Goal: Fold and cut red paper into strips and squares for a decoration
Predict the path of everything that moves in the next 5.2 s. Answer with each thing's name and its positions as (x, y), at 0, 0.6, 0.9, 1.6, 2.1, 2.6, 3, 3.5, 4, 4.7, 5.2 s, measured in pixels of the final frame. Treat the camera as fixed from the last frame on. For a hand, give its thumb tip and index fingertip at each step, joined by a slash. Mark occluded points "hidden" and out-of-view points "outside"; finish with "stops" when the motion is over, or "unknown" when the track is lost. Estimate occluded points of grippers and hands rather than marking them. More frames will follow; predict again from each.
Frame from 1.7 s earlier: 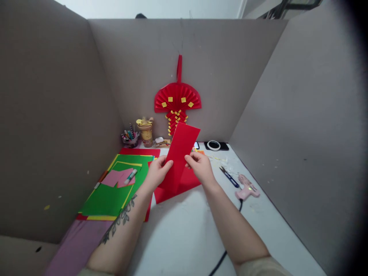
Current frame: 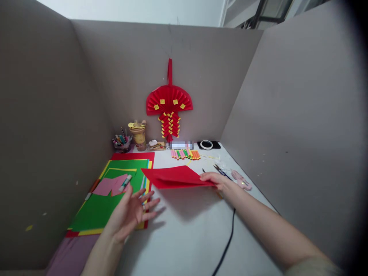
narrow red paper strip: (178, 184) (179, 185) (178, 183) (181, 180) (187, 164) (189, 160) (207, 151) (206, 151) (205, 153) (197, 159) (198, 158)
large red paper sheet: (175, 176) (179, 170) (180, 173) (188, 173) (203, 146) (211, 143) (238, 138) (234, 138) (228, 140) (213, 141) (212, 140)
stack of colored paper sheets: (117, 192) (117, 192) (117, 192) (117, 192) (117, 192) (120, 192) (117, 194) (134, 198) (133, 190) (140, 178) (140, 178)
small red-orange lighter: (95, 185) (95, 185) (95, 185) (95, 185) (95, 185) (95, 185) (95, 185) (95, 185) (95, 185) (117, 177) (132, 171)
left hand: (132, 183)/(151, 187) (157, 188)/(155, 175) (157, 188)/(156, 178) (149, 201)/(156, 191) (104, 234)/(103, 226) (103, 231)/(105, 227) (112, 219)/(102, 208) (110, 223)/(109, 209) (103, 193)/(100, 183) (124, 157)/(121, 158) (126, 176)/(131, 174)
right hand: (201, 182)/(199, 180) (199, 173)/(200, 170) (200, 174)/(199, 167) (203, 176)/(202, 173) (208, 172)/(212, 172) (212, 170)/(217, 173) (224, 165)/(228, 163) (224, 166)/(229, 166) (223, 166)/(227, 165) (218, 168)/(221, 169) (218, 168)/(222, 169)

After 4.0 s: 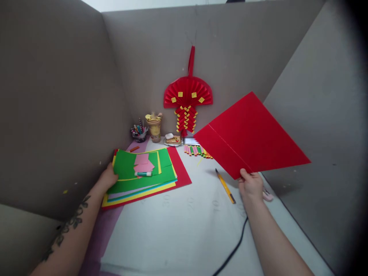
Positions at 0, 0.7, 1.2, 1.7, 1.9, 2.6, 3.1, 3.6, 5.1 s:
narrow red paper strip: (220, 151) (211, 156) (211, 155) (205, 159) (205, 157) (235, 148) (244, 146) (241, 147) (234, 149)
large red paper sheet: (250, 140) (232, 143) (234, 140) (225, 143) (225, 142) (268, 138) (286, 134) (280, 135) (270, 139)
stack of colored paper sheets: (144, 176) (151, 165) stops
green and white glue stick: (143, 174) (143, 174) (143, 174) (118, 226) (122, 216) hidden hidden hidden (133, 154)
small red-orange lighter: (135, 149) (140, 155) (145, 160) (121, 211) (120, 210) (130, 194) (164, 192) (186, 190) (127, 147)
left hand: (120, 174)/(118, 165) (139, 146)/(137, 146) (140, 163)/(144, 161) (114, 226)/(120, 215) (122, 217)/(122, 215) (128, 191)/(136, 182) (159, 189)/(162, 188) (186, 188)/(186, 187) (133, 149)/(127, 141)
right hand: (240, 168)/(244, 168) (233, 170)/(237, 171) (233, 169)/(238, 171) (228, 171)/(232, 170) (229, 171)/(232, 170) (248, 168)/(253, 168) (257, 168)/(265, 173) (255, 169)/(262, 172) (251, 168)/(256, 170)

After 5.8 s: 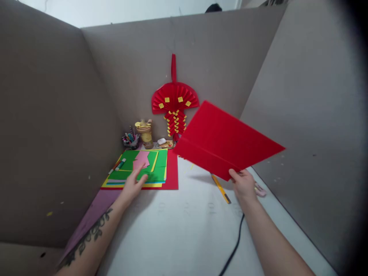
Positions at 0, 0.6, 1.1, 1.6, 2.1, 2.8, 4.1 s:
narrow red paper strip: (202, 159) (183, 189) (180, 190) (179, 191) (179, 191) (177, 191) (182, 207)
large red paper sheet: (221, 142) (182, 173) (179, 175) (178, 174) (180, 182) (178, 179) (180, 188)
left hand: (144, 174)/(143, 163) (161, 195)/(161, 185) (161, 195)/(162, 187) (159, 194)/(160, 187) (156, 198)/(159, 191) (156, 197)/(159, 190) (153, 213)/(149, 205)
right hand: (228, 169)/(230, 167) (205, 188)/(200, 181) (207, 188)/(202, 187) (206, 189)/(204, 188) (207, 189)/(203, 184) (206, 190)/(204, 185) (209, 201)/(208, 190)

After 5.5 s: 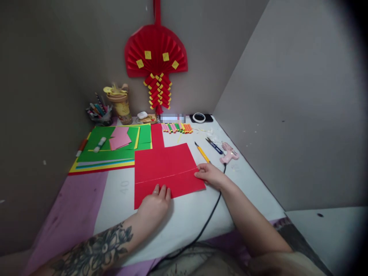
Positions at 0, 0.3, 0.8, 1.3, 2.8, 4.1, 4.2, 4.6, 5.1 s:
narrow red paper strip: (170, 188) (169, 185) (154, 172) (155, 171) (168, 189) stops
large red paper sheet: (167, 167) (163, 162) (152, 161) (153, 160) (162, 167) stops
yellow craft knife: (203, 154) (203, 154) (203, 154) (203, 154) (196, 149) (123, 181) stops
left hand: (160, 201)/(168, 192) (143, 188)/(132, 166) (121, 189)/(122, 188) (122, 187)/(123, 188) (154, 201)/(165, 188) (157, 201)/(164, 190) stops
right hand: (193, 174)/(197, 174) (196, 171)/(198, 173) (183, 161)/(178, 158) (184, 162)/(180, 162) (203, 154)/(199, 149) (151, 184)/(145, 180) stops

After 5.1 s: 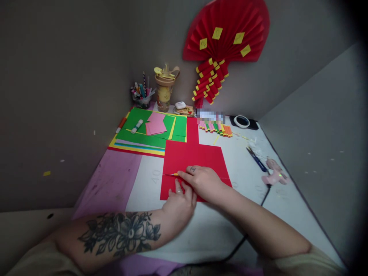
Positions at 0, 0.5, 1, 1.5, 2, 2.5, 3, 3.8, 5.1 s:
yellow craft knife: (183, 176) (185, 176) (185, 174) (188, 164) (199, 159) (191, 165) (189, 168) (187, 169) (192, 170)
right hand: (186, 182)/(179, 174) (188, 182)/(181, 173) (187, 178)/(180, 172) (192, 167)/(187, 161) (213, 148)/(196, 158) (186, 164)/(181, 162) (175, 172)/(175, 168) (174, 174)/(171, 172) (180, 175)/(176, 173)

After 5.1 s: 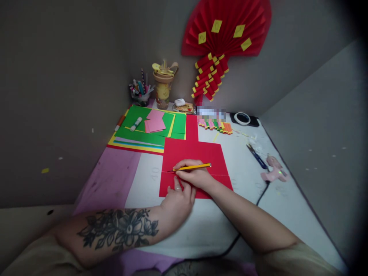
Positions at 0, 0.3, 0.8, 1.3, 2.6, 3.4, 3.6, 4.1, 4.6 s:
yellow craft knife: (190, 167) (192, 167) (196, 167) (200, 167) (215, 168) (224, 169) (226, 169) (234, 170) (239, 170)
right hand: (179, 172)/(175, 170) (180, 173)/(176, 170) (183, 172)/(180, 171) (188, 172)/(185, 170) (200, 172)/(197, 171) (210, 173)/(206, 171) (212, 174)/(208, 172) (218, 174)/(215, 172) (223, 174)/(219, 172)

